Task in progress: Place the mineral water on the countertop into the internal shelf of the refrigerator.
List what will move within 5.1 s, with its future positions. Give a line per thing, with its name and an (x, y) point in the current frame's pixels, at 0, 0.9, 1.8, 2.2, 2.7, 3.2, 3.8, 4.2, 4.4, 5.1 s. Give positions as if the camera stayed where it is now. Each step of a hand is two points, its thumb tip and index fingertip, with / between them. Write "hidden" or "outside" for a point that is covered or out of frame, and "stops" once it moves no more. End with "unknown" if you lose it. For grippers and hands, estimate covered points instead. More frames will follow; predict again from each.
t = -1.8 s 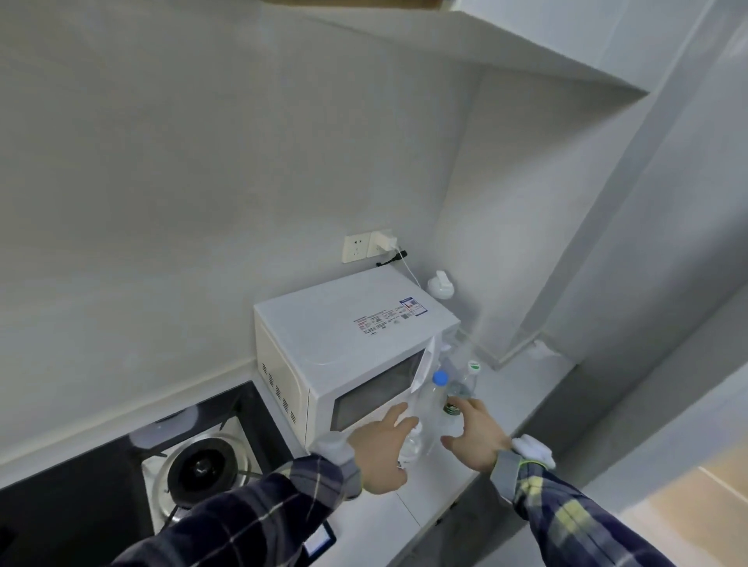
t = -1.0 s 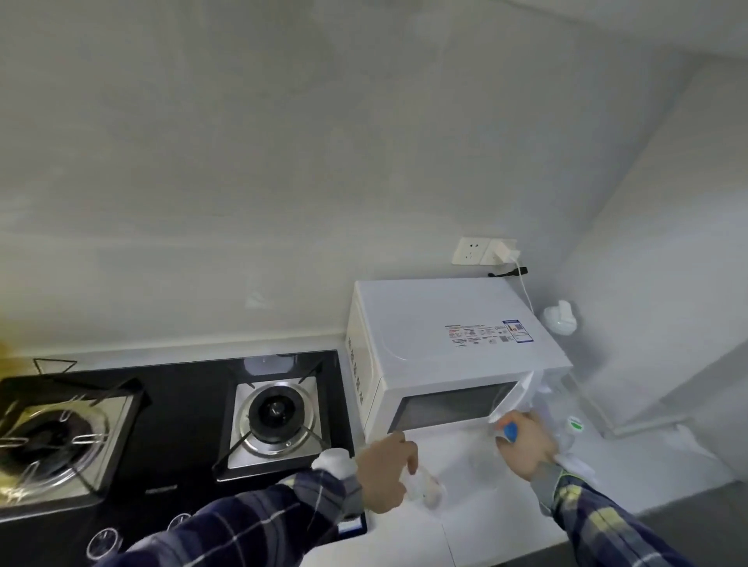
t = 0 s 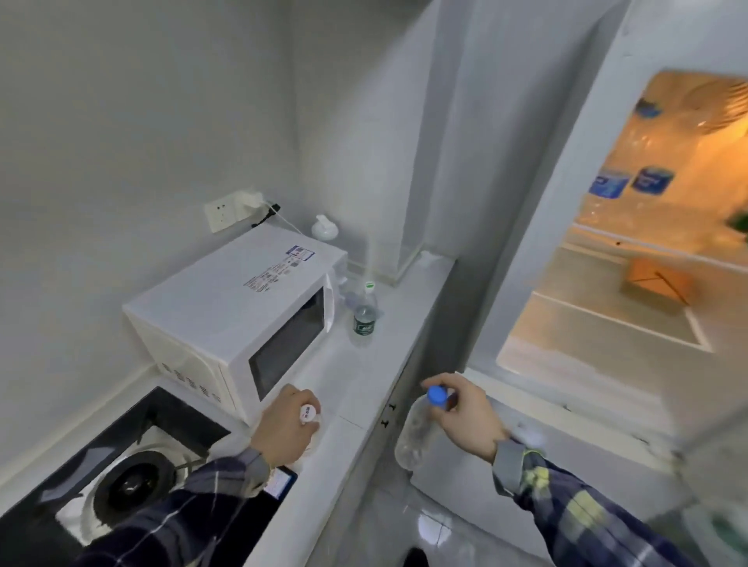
white-capped bottle with white label: (309, 430) (584, 391) (659, 288) (681, 259) (670, 262) (659, 265) (669, 247) (627, 280) (609, 283) (577, 288)
unlabeled clear bottle with blue cap: (420, 429) (646, 418) outside outside outside outside outside stops
left hand: (313, 426)/(318, 417) (549, 357)/(555, 347) (634, 267)/(643, 256) (670, 234)/(678, 222) (665, 232)/(673, 222) (665, 233)/(674, 221) (694, 219)/(705, 207) (660, 155)/(676, 95) (639, 177)/(648, 98) (612, 178)/(641, 103)
right hand: (438, 409)/(424, 390) (668, 382)/(679, 360) outside outside outside outside (629, 277)/(640, 254) (626, 299)/(627, 278) (629, 298)/(616, 274) (582, 300)/(586, 272)

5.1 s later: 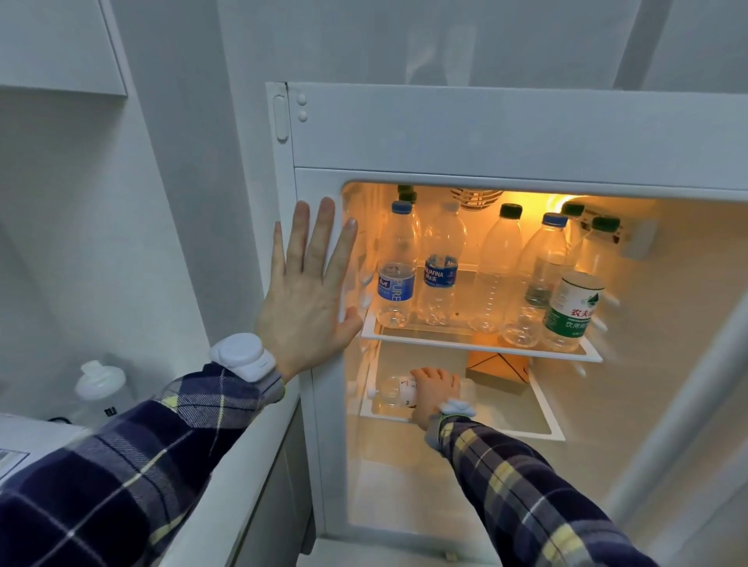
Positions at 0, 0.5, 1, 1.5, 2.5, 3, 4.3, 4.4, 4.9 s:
white-capped bottle with white label: (409, 392) (412, 394) (426, 395) stops
small water bottle with dark green label: (131, 519) (131, 519) (131, 519) (131, 519) outside outside (512, 432) (522, 426) (502, 387)
left hand: (358, 300)/(342, 216) (361, 307)/(344, 220) (281, 474)/(304, 395) outside outside outside (368, 461)/(388, 442) (369, 459)/(390, 439) (380, 454)/(398, 433)
right hand: (412, 413)/(411, 373) (422, 415)/(417, 371) (385, 469)/(368, 441) (184, 549)/(174, 503) outside outside (534, 457)/(537, 441) (545, 453)/(548, 439) (534, 431)/(538, 420)

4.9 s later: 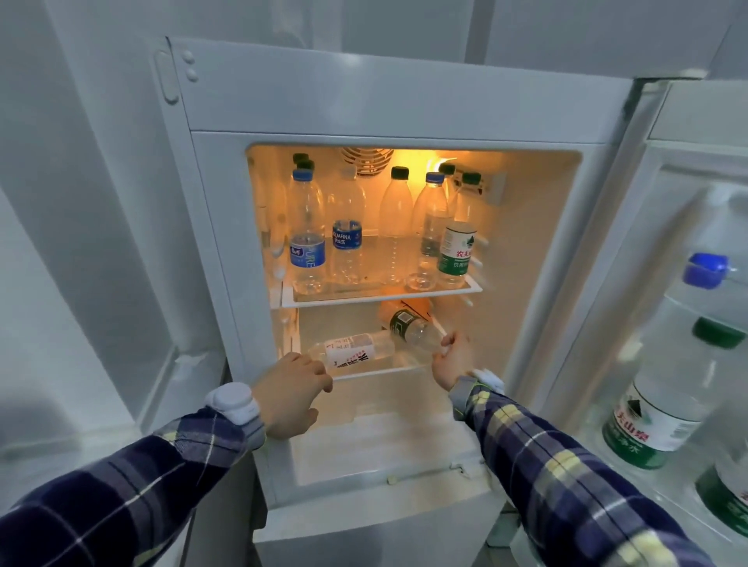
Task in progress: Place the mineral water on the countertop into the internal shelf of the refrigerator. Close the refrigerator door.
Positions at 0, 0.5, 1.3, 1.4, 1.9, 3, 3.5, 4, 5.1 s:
white upper refrigerator door: (660, 339) (660, 339) (660, 339) (660, 339) (660, 339) (660, 339) (660, 339) outside outside
left hand: (320, 405)/(332, 385) (327, 397)/(337, 375) (317, 404)/(330, 380) (314, 408)/(327, 385) (368, 474)/(379, 445) outside outside outside outside
right hand: (441, 355)/(443, 345) (438, 360)/(431, 344) (424, 367)/(416, 351) (423, 381)/(412, 362) (487, 516)/(471, 482) outside outside outside outside

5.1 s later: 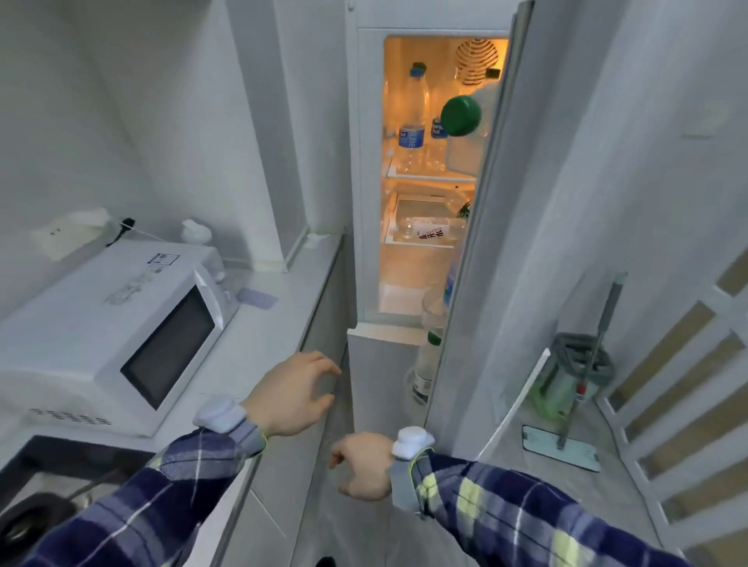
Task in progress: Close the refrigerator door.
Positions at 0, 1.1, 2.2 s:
white upper refrigerator door: (497, 240) (510, 208) (478, 193)
left hand: (334, 393)/(339, 369) (340, 297)/(348, 276) (339, 210)/(329, 211)
right hand: (342, 478)/(331, 460) (377, 245)/(410, 188) (413, 229)/(429, 176)

